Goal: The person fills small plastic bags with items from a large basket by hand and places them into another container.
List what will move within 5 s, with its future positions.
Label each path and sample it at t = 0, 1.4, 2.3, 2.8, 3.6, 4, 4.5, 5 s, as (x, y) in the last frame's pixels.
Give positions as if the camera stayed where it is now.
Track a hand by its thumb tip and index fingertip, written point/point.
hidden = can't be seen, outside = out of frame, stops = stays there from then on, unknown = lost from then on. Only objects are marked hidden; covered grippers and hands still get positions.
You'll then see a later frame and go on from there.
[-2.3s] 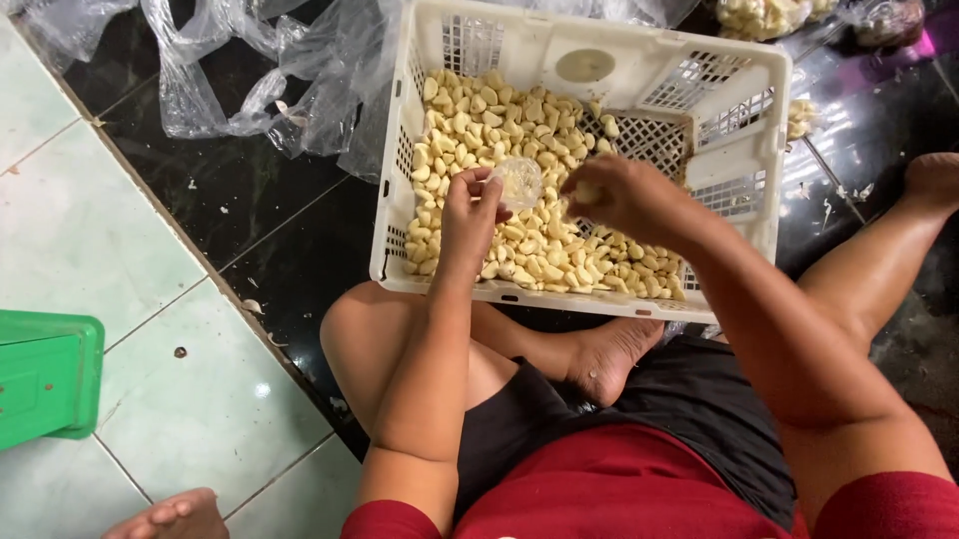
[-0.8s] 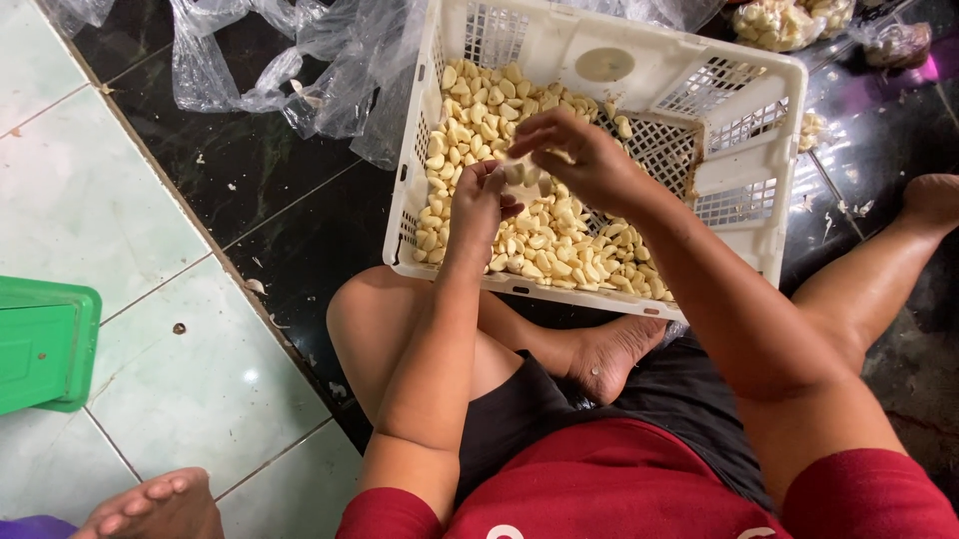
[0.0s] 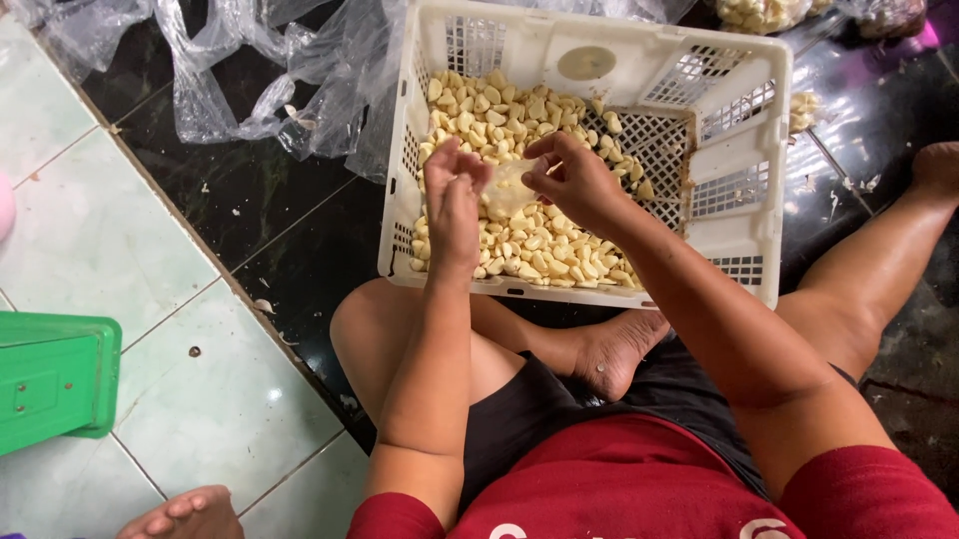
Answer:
small clear plastic bag of garlic: (506, 187) (536, 188) (510, 201) (513, 184) (490, 184) (506, 184) (591, 211) (572, 257)
left hand: (471, 175)/(466, 143) (525, 177)/(519, 180) (490, 194)/(475, 177) (489, 189)/(462, 151) (470, 183)/(453, 154) (484, 185)/(469, 151) (568, 204)/(561, 188) (552, 191)/(588, 202)
right hand: (531, 182)/(530, 157) (532, 188)/(534, 170) (553, 260)/(552, 243) (580, 244)/(569, 231) (504, 198)/(484, 170) (538, 231)/(541, 154) (585, 180)/(559, 190) (550, 220)/(556, 166)

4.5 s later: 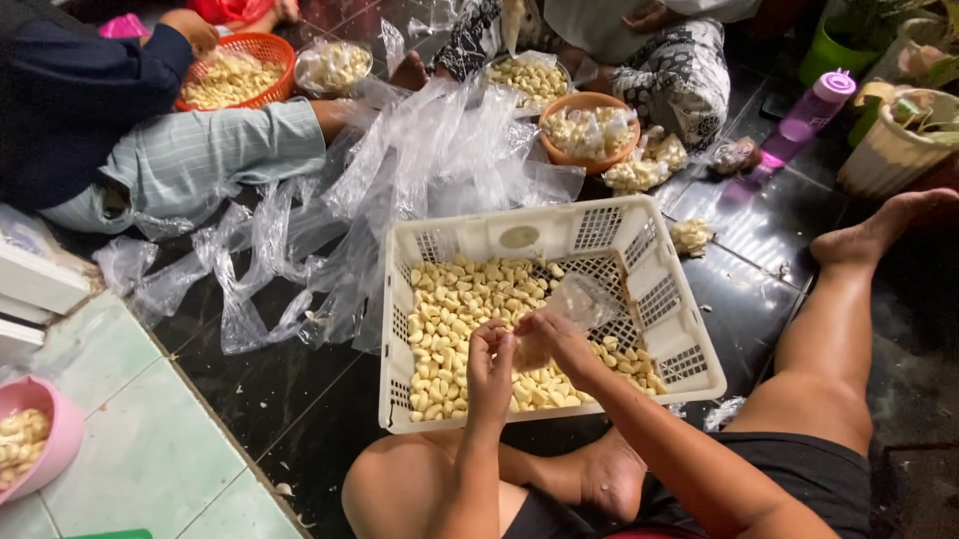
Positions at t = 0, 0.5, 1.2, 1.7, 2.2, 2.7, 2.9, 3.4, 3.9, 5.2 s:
small clear plastic bag of garlic: (536, 341) (533, 380) (457, 322) (524, 367) (503, 355) (488, 353) (494, 353) (499, 347) (511, 349) (564, 128)
left hand: (511, 339)/(506, 328) (505, 332)/(536, 336) (465, 346)/(480, 359) (515, 372)/(499, 317) (488, 351)/(451, 313) (476, 342)/(432, 309) (481, 344)/(443, 306) (498, 349)/(485, 312) (505, 340)/(490, 312) (514, 339)/(496, 317)
right hand: (527, 319)/(513, 331) (505, 355)/(501, 314) (512, 342)/(500, 358) (497, 354)/(499, 360) (477, 349)/(486, 338) (493, 354)/(481, 328) (494, 355)/(490, 307) (494, 346)/(489, 315) (502, 343)/(501, 342) (499, 156)/(516, 134)

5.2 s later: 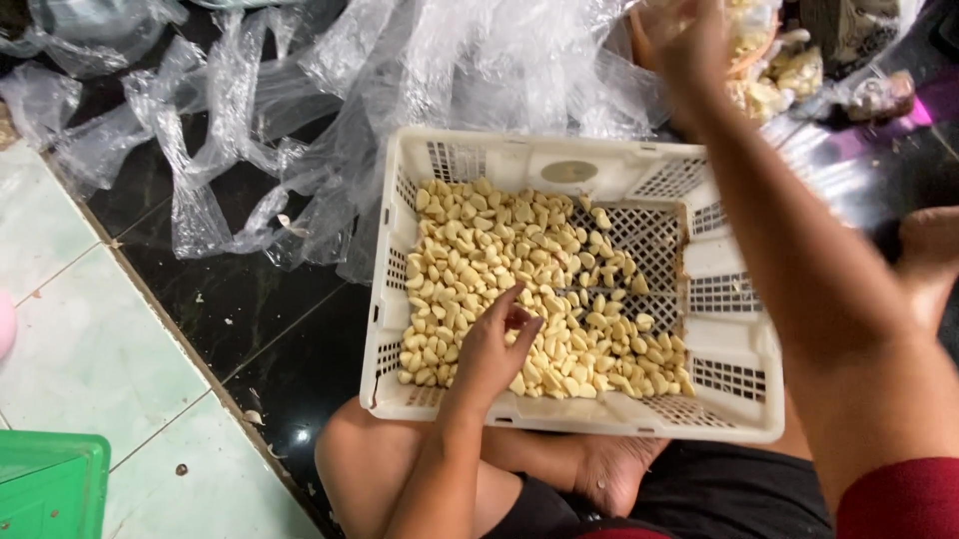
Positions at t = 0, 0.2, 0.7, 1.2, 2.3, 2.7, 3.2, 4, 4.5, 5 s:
small clear plastic bag of garlic: hidden hidden (479, 247) (529, 296) (536, 318) (544, 326) (527, 330) (491, 311) stops
left hand: (542, 323)/(523, 286) (536, 324)/(517, 285) (516, 310)/(519, 299) (556, 348)/(550, 337) (530, 344)/(528, 336) (536, 353)/(534, 325) (527, 348)/(525, 315) (480, 300)/(465, 286) (479, 295)/(476, 284) (470, 297)/(475, 287)
right hand: (576, 51)/(612, 15) (503, 67)/(545, 11) (522, 301)/(523, 287) (573, 310)/(548, 318) (541, 339)/(534, 343) (551, 323)/(560, 291) (536, 329)/(529, 283) (542, 339)/(537, 321) (499, 323)/(483, 310) (500, 313)/(492, 280)

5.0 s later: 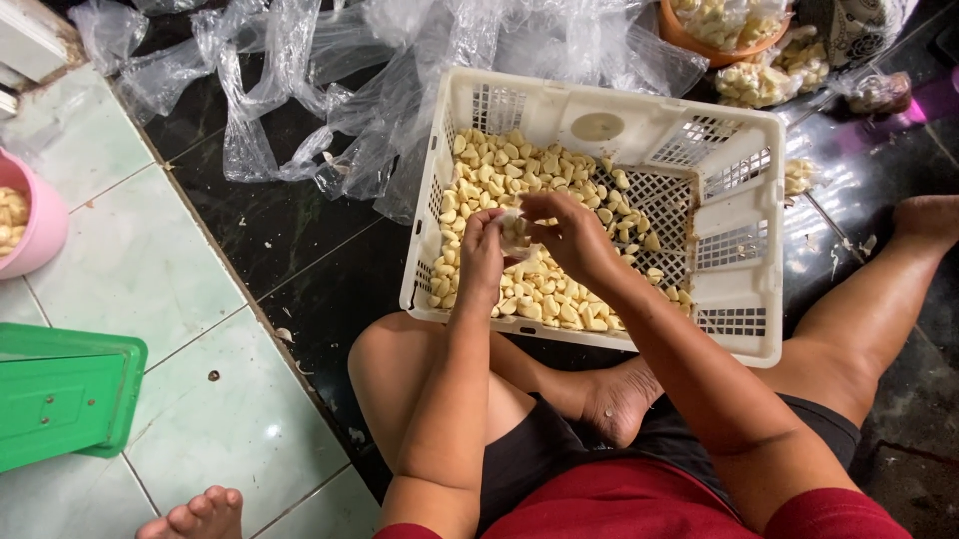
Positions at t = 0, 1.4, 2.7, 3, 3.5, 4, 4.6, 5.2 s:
small clear plastic bag of garlic: (514, 234) (538, 227) (529, 233) (527, 227) (521, 241) (520, 249) (525, 243) (543, 234)
left hand: (500, 216)/(504, 212) (527, 224)/(516, 213) (517, 212)/(512, 216) (510, 216)/(509, 217) (505, 226)/(490, 213) (522, 232)/(485, 215) (518, 227)/(510, 201) (523, 232)/(520, 224)
right hand: (528, 231)/(524, 199) (536, 290)/(552, 250) (541, 232)/(519, 221) (546, 229)/(509, 177) (566, 216)/(560, 199) (519, 251)/(519, 237) (525, 248)/(536, 233) (561, 198)/(571, 182)

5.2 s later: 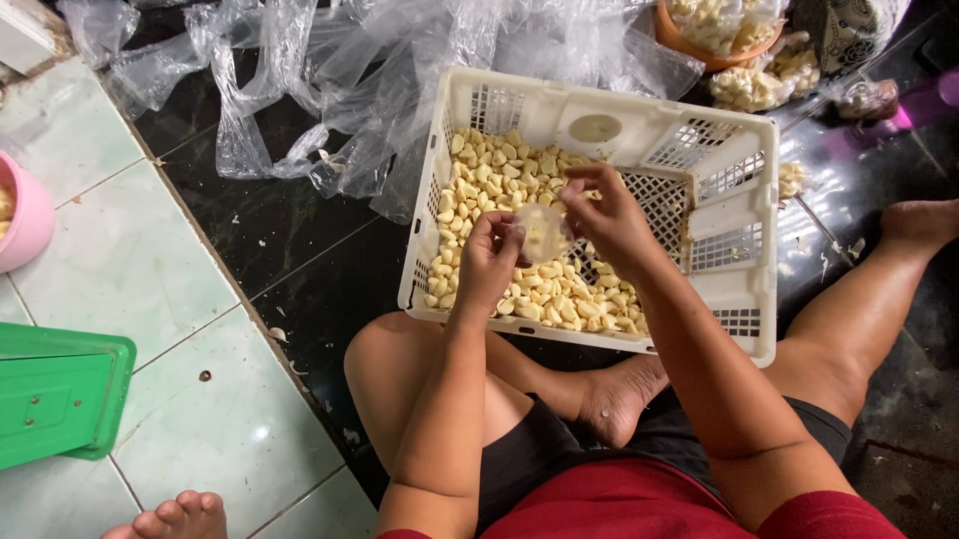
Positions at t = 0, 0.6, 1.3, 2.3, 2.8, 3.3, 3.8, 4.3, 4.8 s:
small clear plastic bag of garlic: (539, 234) (531, 227) (530, 229) (538, 199) (594, 233) (564, 221) (595, 259) (572, 264) (562, 277)
left hand: (520, 232)/(517, 224) (515, 223)/(506, 226) (510, 221)/(507, 226) (535, 248)/(534, 235) (534, 223)/(569, 242) (531, 252)/(541, 258) (588, 323)/(610, 273) (554, 274)/(524, 230) (553, 254)/(512, 209)
right hand: (558, 198)/(568, 182) (554, 286)/(555, 273) (537, 236)/(532, 214) (540, 246)/(572, 147) (535, 212)/(536, 254) (575, 253)/(562, 257) (568, 275)/(558, 272) (551, 256)/(548, 248) (566, 265)/(567, 210)

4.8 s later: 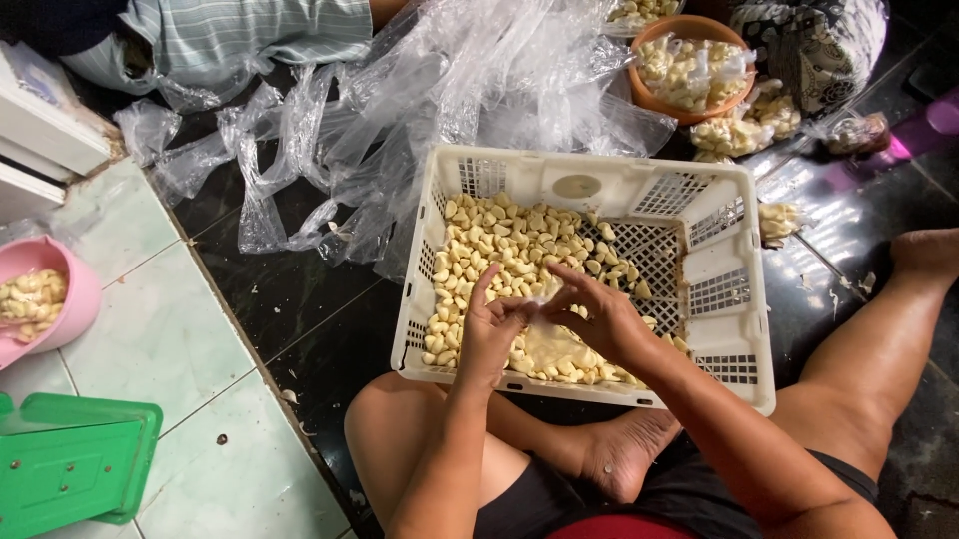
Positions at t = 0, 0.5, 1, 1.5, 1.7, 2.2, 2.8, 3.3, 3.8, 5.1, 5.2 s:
small clear plastic bag of garlic: (545, 329) (539, 321) (538, 313) (536, 295) (530, 287) (667, 174) (807, 135) (636, 45) hidden hidden hidden
empty clear plastic bag: hidden hidden hidden hidden hidden hidden hidden hidden (508, 81) (558, 286) (554, 287)
left hand: (535, 308)/(497, 266) (537, 311)/(531, 279) (538, 307)/(521, 273) (538, 304)/(533, 279) (543, 307)/(555, 282) (543, 330)/(510, 314) (541, 320)/(511, 289) (546, 320)/(525, 284) (540, 298)/(515, 271) (545, 306)/(531, 285) (537, 301)/(531, 286)
right hand: (550, 318)/(543, 267) (535, 311)/(533, 277) (541, 300)/(539, 288) (530, 293)/(531, 278) (549, 285)/(549, 255) (695, 143)/(717, 125) (805, 139)/(824, 125) (567, 105)/(609, 81) (510, 111)/(519, 121) (668, 127)/(656, 137) (696, 51)/(679, 76)

